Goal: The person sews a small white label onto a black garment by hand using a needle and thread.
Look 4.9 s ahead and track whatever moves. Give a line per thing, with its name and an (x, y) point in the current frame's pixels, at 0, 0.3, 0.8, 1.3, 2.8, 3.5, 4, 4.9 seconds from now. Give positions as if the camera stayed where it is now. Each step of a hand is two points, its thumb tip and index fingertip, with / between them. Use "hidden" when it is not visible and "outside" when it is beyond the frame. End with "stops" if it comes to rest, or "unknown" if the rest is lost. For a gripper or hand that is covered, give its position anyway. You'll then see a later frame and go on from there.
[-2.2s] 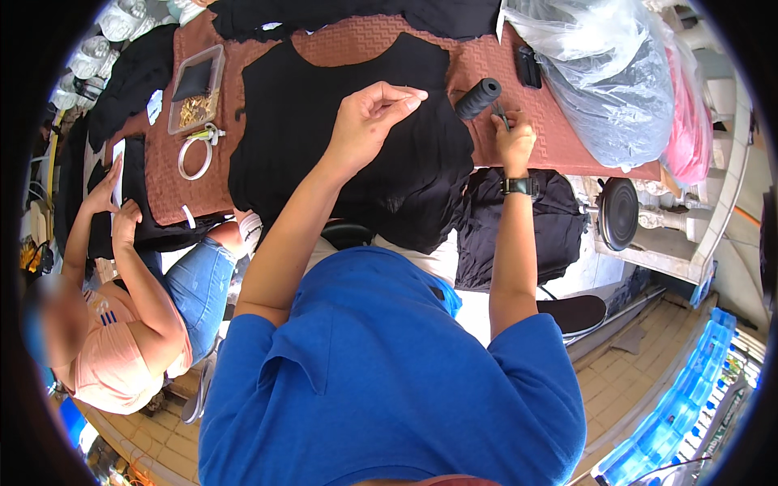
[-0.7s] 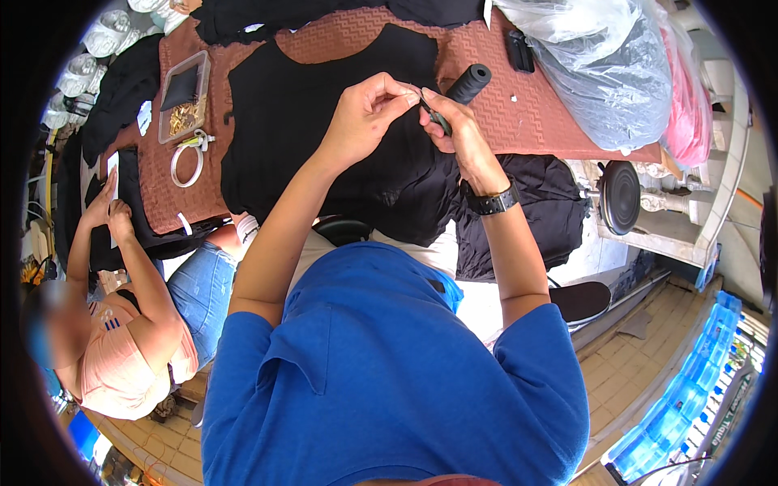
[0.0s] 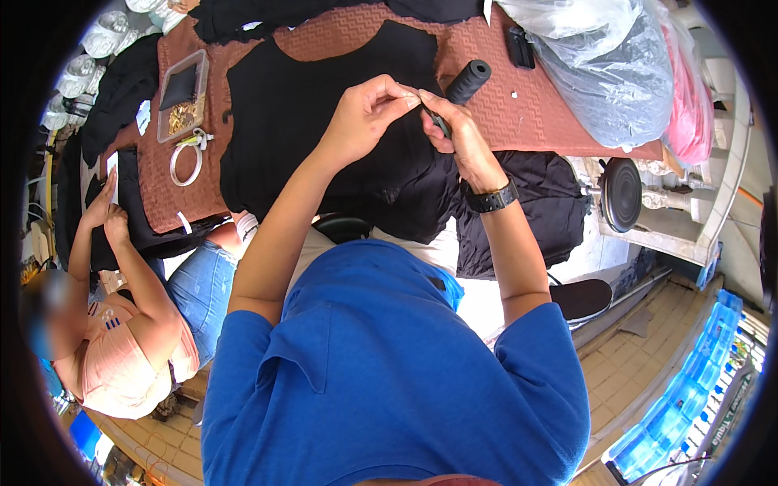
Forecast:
green-handled thread snips: (436, 118) (472, 114) (514, 112) stops
small white label: (412, 98) (396, 90) (394, 89) (392, 89) hidden hidden hidden hidden
left hand: (410, 101)/(411, 105) (386, 91)/(391, 89) (391, 96)/(396, 87) (389, 103)/(388, 92) (411, 91)/(402, 85) (412, 94)/(407, 88) stops
right hand: (433, 93)/(422, 117) (518, 88)/(514, 96) (404, 98)/(398, 86) (402, 92)/(399, 89) (420, 90)/(413, 85) (422, 92)/(417, 85) stops

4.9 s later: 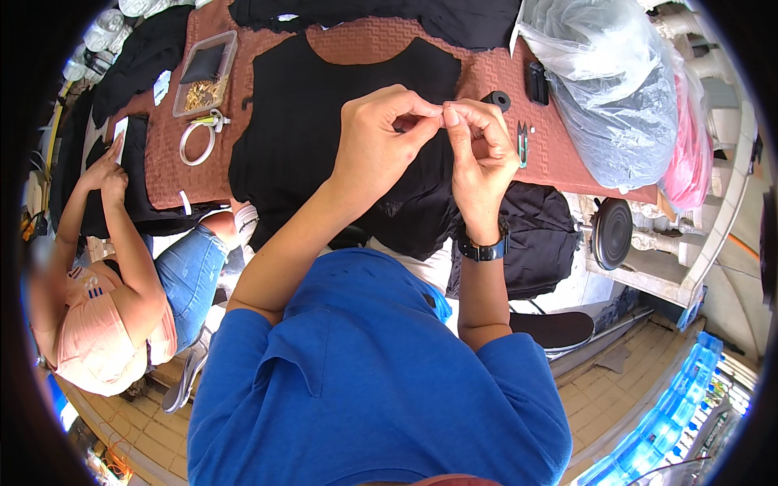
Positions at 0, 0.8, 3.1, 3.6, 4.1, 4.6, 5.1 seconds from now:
left hand: (438, 119)/(437, 113) (429, 120)/(427, 120) (495, 94)/(508, 77) (498, 101)/(507, 96) (453, 81)/(460, 80) (439, 81)/(442, 77) (448, 75)/(450, 71)
right hand: (449, 118)/(450, 108) (438, 131)/(431, 129) unknown

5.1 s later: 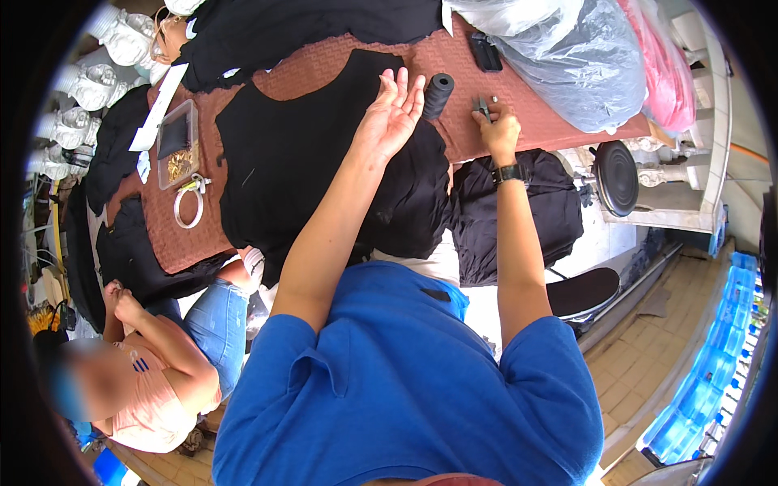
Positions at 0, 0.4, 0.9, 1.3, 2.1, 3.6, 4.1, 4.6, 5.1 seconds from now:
green-handled thread snips: (485, 111) (442, 129) (422, 106) (423, 104) (429, 103) (438, 122) (446, 134) (436, 119) (435, 118)
left hand: (386, 76)/(389, 71) (386, 76)/(390, 70) (386, 77)/(390, 71) (385, 77)/(390, 72) (395, 78)/(401, 72) (413, 86)/(422, 85) (404, 82)/(411, 79) (411, 91)/(419, 90) (406, 88)/(415, 85)
right hand: (478, 112)/(491, 107) (454, 102)/(428, 124) (431, 91)/(416, 117) (431, 85)/(417, 113) (434, 81)/(424, 115) (443, 106)/(427, 123) (458, 105)/(423, 114) (448, 105)/(427, 116) (447, 104)/(426, 128)

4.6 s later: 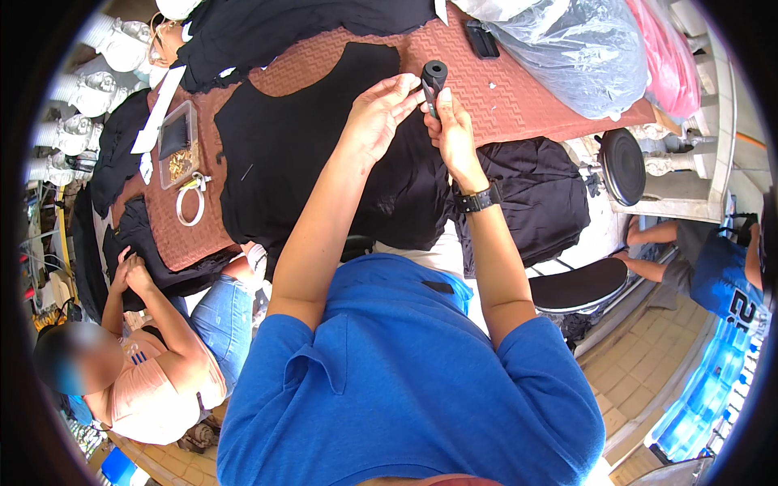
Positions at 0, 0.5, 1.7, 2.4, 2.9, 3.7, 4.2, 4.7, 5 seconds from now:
green-handled thread snips: (433, 107) (431, 105) (438, 126) (422, 121) (426, 115) (407, 122) (395, 127) (393, 129) (401, 132)
left hand: (404, 79)/(413, 78) (399, 76)/(409, 73) (380, 69)/(389, 64) (380, 70)/(390, 65) (384, 73)/(394, 70) (396, 112)/(397, 106) (389, 113)/(388, 111) (384, 112)/(383, 112) (365, 101)/(369, 99)
right hand: (444, 91)/(424, 104) (442, 90)/(422, 115) (445, 99)/(420, 117) (421, 116)/(414, 99) (438, 110)/(421, 100) (412, 119)/(409, 114) (400, 121)/(404, 119) (404, 119)/(406, 117) (425, 104)/(428, 105)

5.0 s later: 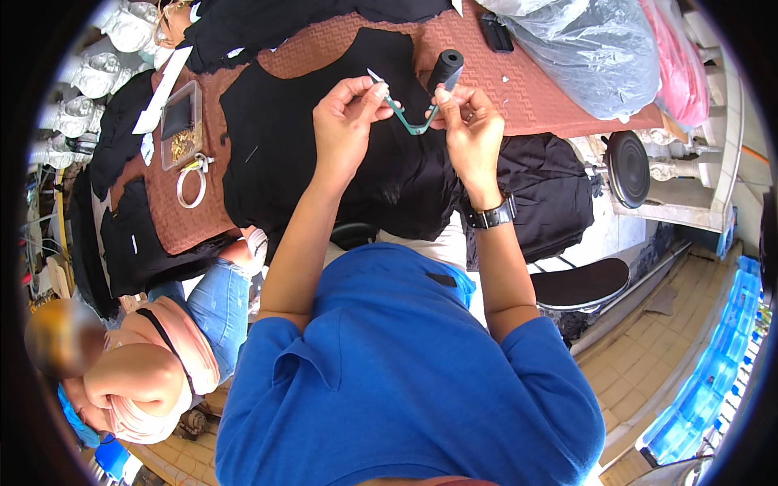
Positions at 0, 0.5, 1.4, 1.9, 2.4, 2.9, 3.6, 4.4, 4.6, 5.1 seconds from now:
green-handled thread snips: (415, 119) (387, 115) (378, 110) (379, 109) (382, 109) (473, 146) (474, 146) (443, 126) (410, 89) (418, 80)
left hand: (379, 86)/(383, 84) (337, 90)/(340, 86) (374, 105)/(372, 100) (376, 104)/(374, 99) (374, 102)/(374, 98) (301, 112)/(298, 103) (365, 95)/(370, 85) (367, 73)/(368, 76) (358, 72)/(359, 74) (353, 85)/(355, 86)
right hand: (441, 92)/(442, 94) (433, 98)/(436, 100) (392, 98)/(393, 114) (389, 97)/(392, 112) (386, 107)/(380, 108) (484, 131)/(454, 130) (478, 141)/(460, 151) (412, 128)/(416, 127) (383, 86)/(383, 90) (391, 69)/(387, 76)

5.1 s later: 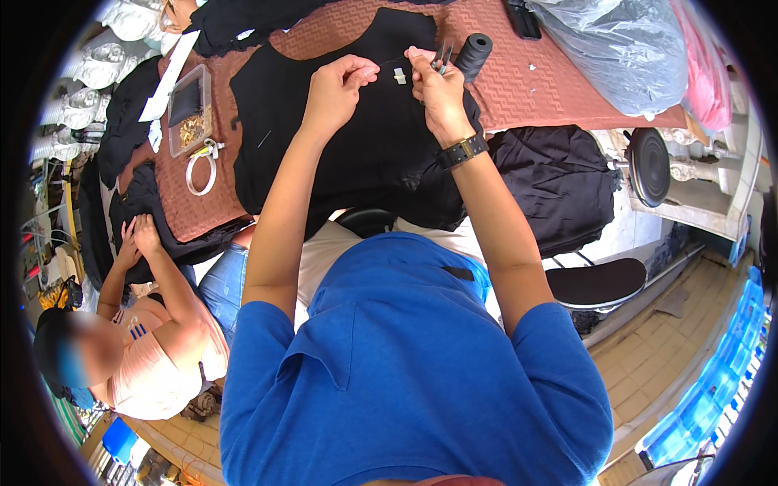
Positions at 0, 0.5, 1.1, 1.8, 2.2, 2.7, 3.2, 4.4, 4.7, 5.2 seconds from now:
green-handled thread snips: (441, 63) (408, 89) (404, 69) stops
right hand: (413, 51)/(408, 58) (415, 69)/(396, 98) (410, 45)/(396, 75) (409, 43)/(397, 72) (412, 42)/(399, 71) (414, 40)/(400, 71) (419, 41)/(401, 72) (403, 42)/(395, 75) (403, 40)/(396, 73) (410, 38)/(396, 73)

